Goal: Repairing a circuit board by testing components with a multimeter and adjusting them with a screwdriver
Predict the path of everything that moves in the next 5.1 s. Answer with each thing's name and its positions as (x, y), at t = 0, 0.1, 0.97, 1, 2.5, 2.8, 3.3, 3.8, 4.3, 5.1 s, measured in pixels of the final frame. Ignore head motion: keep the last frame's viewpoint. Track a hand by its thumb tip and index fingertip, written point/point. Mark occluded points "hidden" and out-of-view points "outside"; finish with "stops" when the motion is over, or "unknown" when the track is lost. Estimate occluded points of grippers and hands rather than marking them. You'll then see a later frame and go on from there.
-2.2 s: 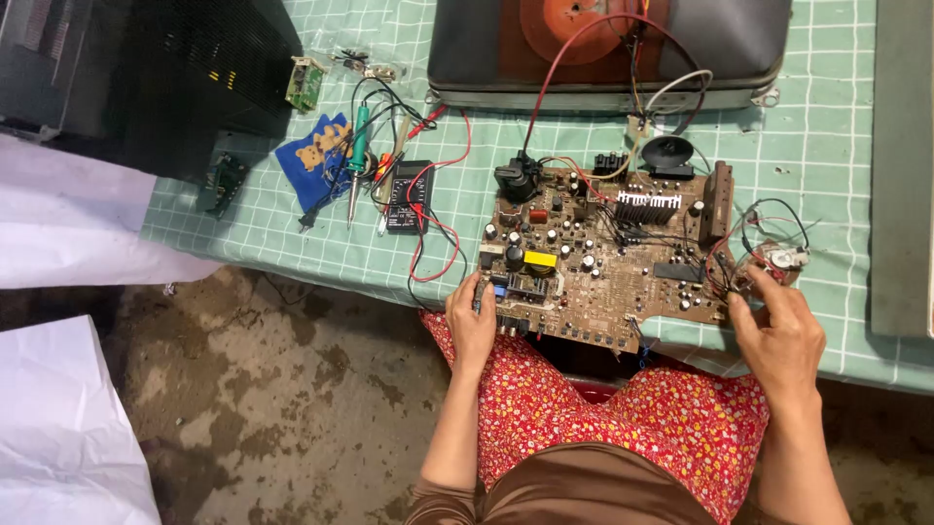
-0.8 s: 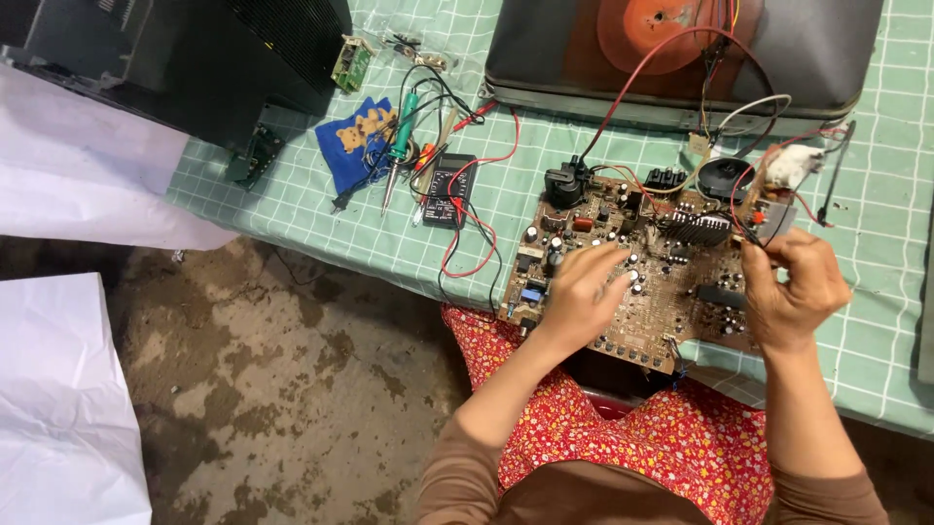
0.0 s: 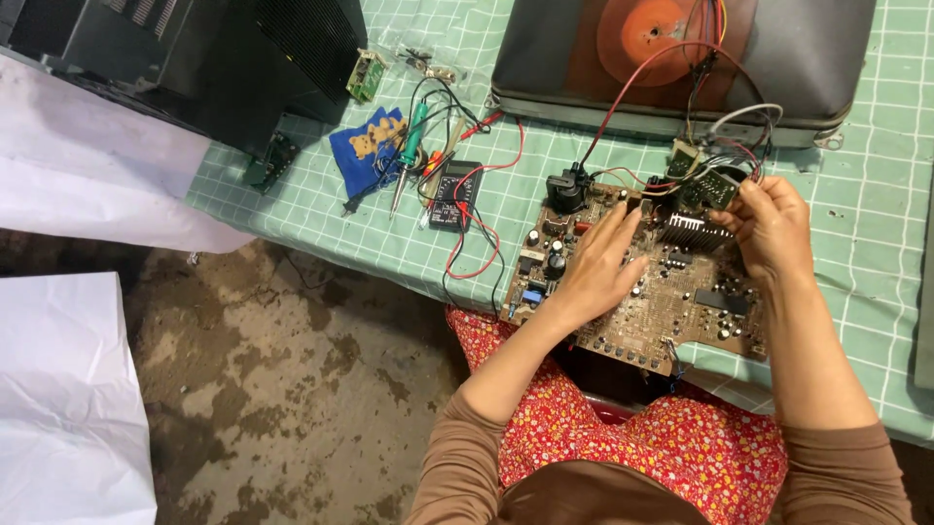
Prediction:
small circuit board with white socket and wires: (711, 191) (710, 191) (746, 199) stops
left hand: (643, 255)/(637, 209) (631, 268)/(627, 222) (594, 319)/(592, 289) (588, 318)/(585, 288) (389, 217)/(385, 194) (438, 203)/(406, 199) (416, 212)/(417, 199) (412, 187)/(413, 185) (400, 169)/(385, 147) (420, 219)/(418, 219)
right hand: (748, 180)/(751, 190) (755, 179)/(758, 188) (780, 235)/(794, 202) (781, 238)/(794, 206) (776, 345)/(776, 339) (759, 348)/(758, 342) (756, 352)/(758, 346) (756, 356)/(756, 349) (747, 360)/(747, 354) (736, 361)/(735, 348)

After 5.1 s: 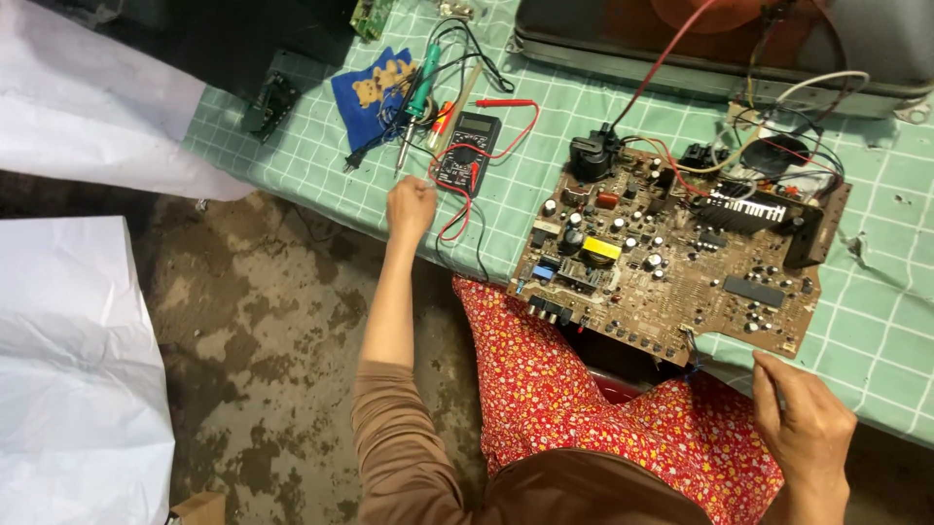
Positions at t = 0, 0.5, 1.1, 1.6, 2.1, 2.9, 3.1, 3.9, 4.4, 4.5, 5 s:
small screwdriver with clear handle: (433, 181) (398, 250) (724, 393) (761, 315) (743, 307) (743, 305) (742, 306) (749, 309) (748, 305) stops
left hand: (426, 191)/(424, 191) (398, 247)/(396, 242) (714, 399)/(714, 380) (697, 320)/(698, 295) (707, 258)/(723, 241) (716, 258)/(724, 247) (714, 253)/(718, 247) (718, 250)/(720, 250) stops
right hand: (766, 368)/(766, 354) (738, 367)/(735, 359) (699, 372)/(716, 352) (757, 319)/(763, 307) (737, 315)/(741, 301) (732, 315)/(739, 298) (734, 317)/(736, 298) (756, 316)/(744, 302) (760, 314)/(744, 300) (759, 313)/(744, 299) (752, 309)/(739, 298)

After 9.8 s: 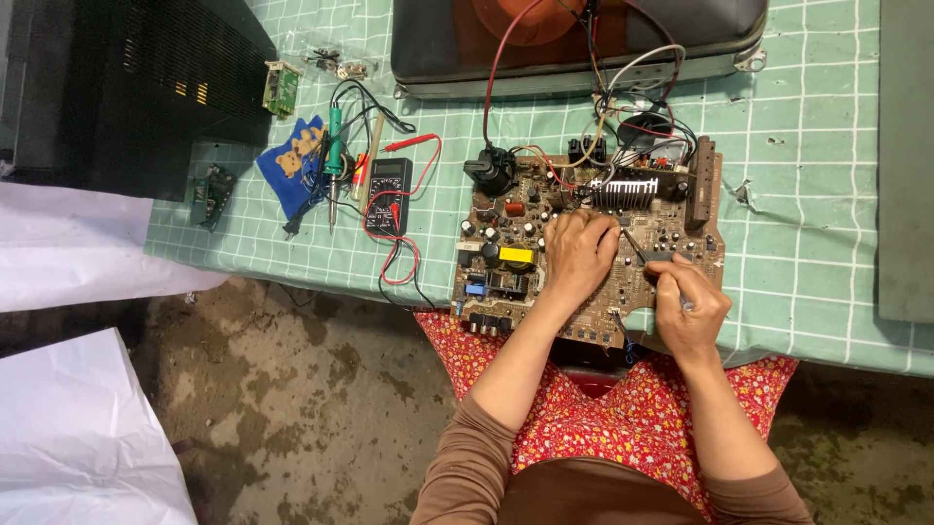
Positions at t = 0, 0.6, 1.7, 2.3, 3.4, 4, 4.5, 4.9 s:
small screwdriver with clear handle: (654, 270) (661, 266) (686, 267) (674, 266) (682, 271) (685, 267) (678, 271) (661, 274)
left hand: (615, 230)/(614, 226) (614, 227)/(616, 228) (619, 221)/(620, 223) (614, 220)/(621, 225) (617, 223)/(626, 226) (637, 221)/(634, 225) (610, 220)/(615, 230) (612, 220)/(619, 228)
right hand: (666, 270)/(651, 265) (673, 266)/(657, 261) (697, 275)/(682, 265) (681, 270)/(673, 257) (688, 273)/(677, 263) (693, 277)/(683, 269) (684, 275)/(675, 267) (666, 269)/(659, 266)

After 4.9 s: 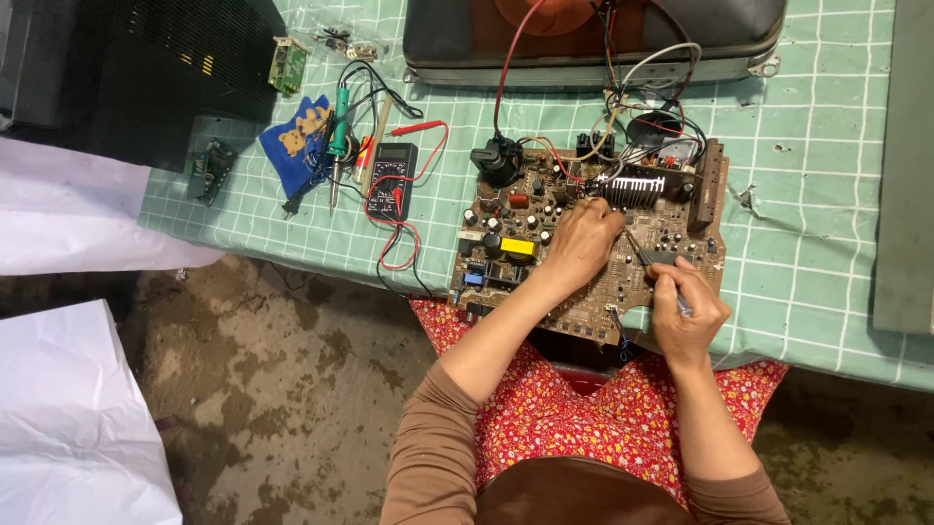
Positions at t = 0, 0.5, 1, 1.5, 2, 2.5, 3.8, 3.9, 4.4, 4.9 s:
right hand: (663, 269)/(655, 266) (667, 266)/(652, 266) (667, 265)/(649, 267) (668, 269)/(652, 269) (668, 267)/(652, 267) (665, 264)/(651, 268) (646, 278)/(643, 271) (644, 277)/(641, 271) (652, 276)/(646, 269) (682, 278)/(667, 268)

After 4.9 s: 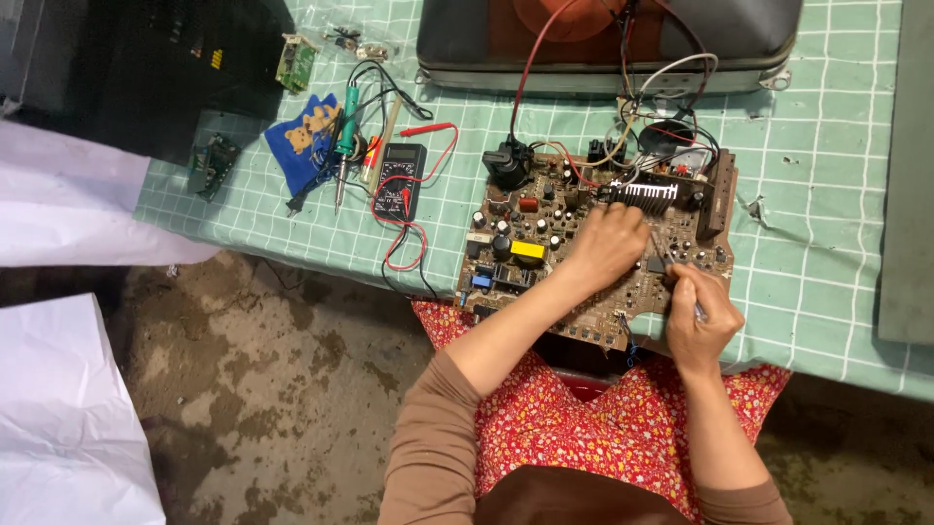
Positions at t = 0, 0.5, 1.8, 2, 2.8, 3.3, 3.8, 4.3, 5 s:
small screwdriver with clear handle: (676, 277) (696, 286) (637, 277) stops
left hand: (630, 226)/(629, 228) (651, 227)/(644, 230) (615, 230)/(621, 229) (614, 231)/(620, 227) (616, 232)/(624, 228) (618, 232)/(624, 229) (622, 228)/(620, 226) (620, 230)/(622, 227) (615, 227)/(621, 226)
right hand: (691, 279)/(676, 269) (703, 281)/(689, 268) (640, 238)/(641, 235) (640, 237)/(644, 235) (643, 232)/(648, 232) (643, 226)/(651, 231) (640, 231)/(652, 234) (649, 229)/(656, 229) (642, 237)/(642, 232)

